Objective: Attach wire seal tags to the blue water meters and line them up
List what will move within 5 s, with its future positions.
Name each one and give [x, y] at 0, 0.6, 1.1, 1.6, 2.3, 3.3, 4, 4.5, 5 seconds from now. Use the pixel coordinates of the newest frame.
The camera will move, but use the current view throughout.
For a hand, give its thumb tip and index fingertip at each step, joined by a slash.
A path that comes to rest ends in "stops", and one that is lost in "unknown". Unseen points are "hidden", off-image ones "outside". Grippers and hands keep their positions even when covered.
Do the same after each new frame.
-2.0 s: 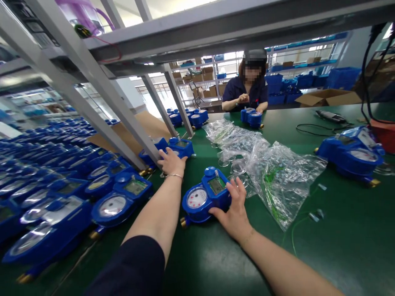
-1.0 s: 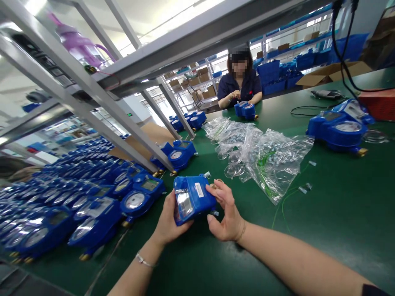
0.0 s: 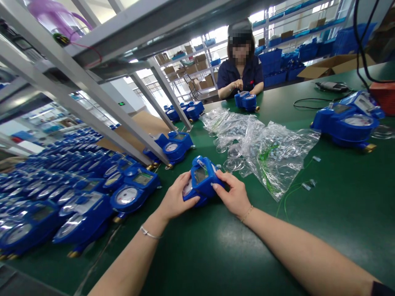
blue water meter: [201, 181] [203, 180] [203, 179] [203, 178] [205, 175] [207, 175] [208, 174] stops
left hand: [199, 197]/[194, 173] [201, 194]/[196, 170] [201, 191]/[198, 169] [202, 189]/[198, 167] [207, 180]/[206, 164] [210, 173]/[208, 167] stops
right hand: [216, 186]/[215, 174] [217, 182]/[216, 175] [217, 181]/[217, 171] [217, 176]/[218, 169] stops

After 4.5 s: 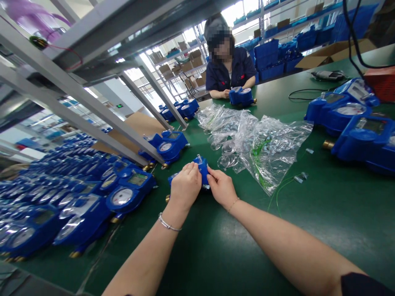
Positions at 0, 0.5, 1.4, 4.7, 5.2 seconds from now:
blue water meter: [199, 172] [199, 171] [199, 171] [151, 175] [151, 175]
blue water meter: [367, 141] [367, 141] [367, 141] [367, 141] [377, 147]
right hand: [209, 177]/[205, 168] [209, 176]/[205, 168] [210, 176]/[205, 167] outside [368, 166]/outside

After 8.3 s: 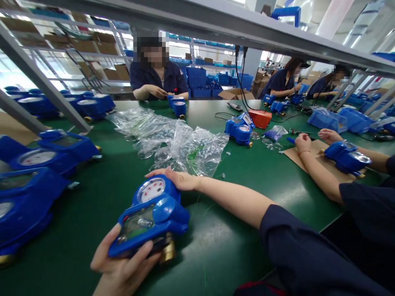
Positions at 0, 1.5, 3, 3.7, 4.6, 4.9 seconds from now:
blue water meter: [150, 215] [148, 216] [142, 220] [134, 223] stops
seal tag with green wire: hidden [214, 204] [211, 203] [194, 219] [218, 229] [219, 220]
left hand: [149, 250]/[145, 247] [166, 244]/[142, 223] [168, 245]/[141, 227] [187, 241]/[180, 229] [163, 278]/[175, 254] [161, 269]/[178, 246]
right hand: [164, 169]/[146, 184] [210, 213]/[207, 212] [206, 212]/[204, 208] [189, 225]/[189, 224] [209, 236]/[205, 234] [217, 228]/[212, 214]

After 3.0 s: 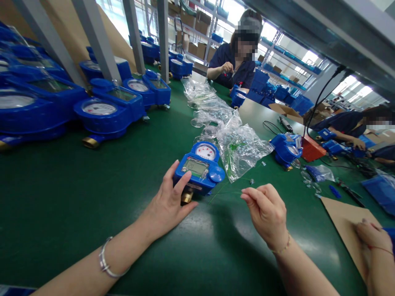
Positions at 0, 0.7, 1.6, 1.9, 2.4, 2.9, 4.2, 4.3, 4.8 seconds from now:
blue water meter: [199, 169] [214, 177] stops
seal tag with green wire: [243, 193] [220, 196] [238, 220] [242, 213] [239, 208] [232, 203] [229, 221] stops
left hand: [193, 202]/[190, 174] [209, 210]/[203, 196] [183, 224]/[197, 213] [183, 217]/[198, 208] [183, 219]/[184, 215] [199, 219]/[196, 225] [221, 223]/[218, 235] [220, 224]/[217, 236] [220, 226]/[217, 238]
right hand: [245, 197]/[243, 193] [222, 199]/[218, 197] [235, 220]/[229, 216] [245, 218]/[244, 203] [240, 214]/[239, 203] [233, 208]/[232, 198] [234, 223]/[230, 216] [234, 223]/[230, 216] [229, 228]/[229, 219]

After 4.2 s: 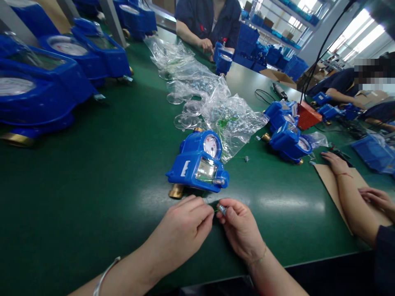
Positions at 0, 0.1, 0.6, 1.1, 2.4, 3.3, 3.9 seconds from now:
blue water meter: [199, 163] [199, 163] [199, 163] [199, 163] [199, 163] [199, 163] [163, 150]
seal tag with green wire: [221, 210] [221, 211] [219, 212] [219, 213] [216, 214] [212, 212] [195, 206]
left hand: [212, 214]/[211, 226] [211, 215]/[210, 227] [212, 217]/[210, 229] [211, 215]/[211, 211] [214, 210]/[220, 215] [209, 210]/[214, 213] [193, 206]/[198, 200]
right hand: [227, 212]/[222, 203] [227, 212]/[223, 203] [222, 218]/[222, 207] [218, 222]/[224, 198] [216, 225]/[211, 223] [220, 207]/[215, 212] [178, 171]/[180, 132]

